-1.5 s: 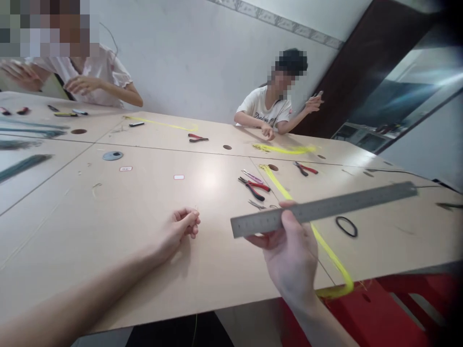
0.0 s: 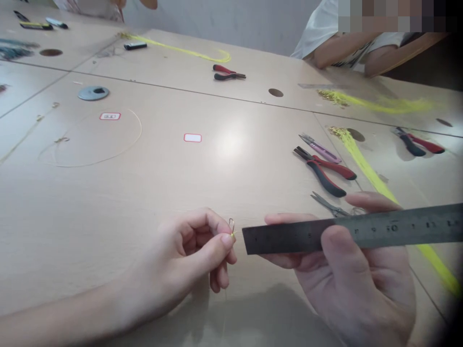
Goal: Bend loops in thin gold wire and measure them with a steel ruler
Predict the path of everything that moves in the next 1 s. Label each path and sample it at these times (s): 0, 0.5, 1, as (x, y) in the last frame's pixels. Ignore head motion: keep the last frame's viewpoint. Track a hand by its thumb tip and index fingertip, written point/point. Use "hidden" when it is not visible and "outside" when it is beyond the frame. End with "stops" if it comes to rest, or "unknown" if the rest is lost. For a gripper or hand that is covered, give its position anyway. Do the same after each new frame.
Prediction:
steel ruler: (365, 231) (350, 228) (344, 232)
right hand: (336, 224)/(353, 200) (319, 228)/(327, 207) (279, 243)/(318, 214)

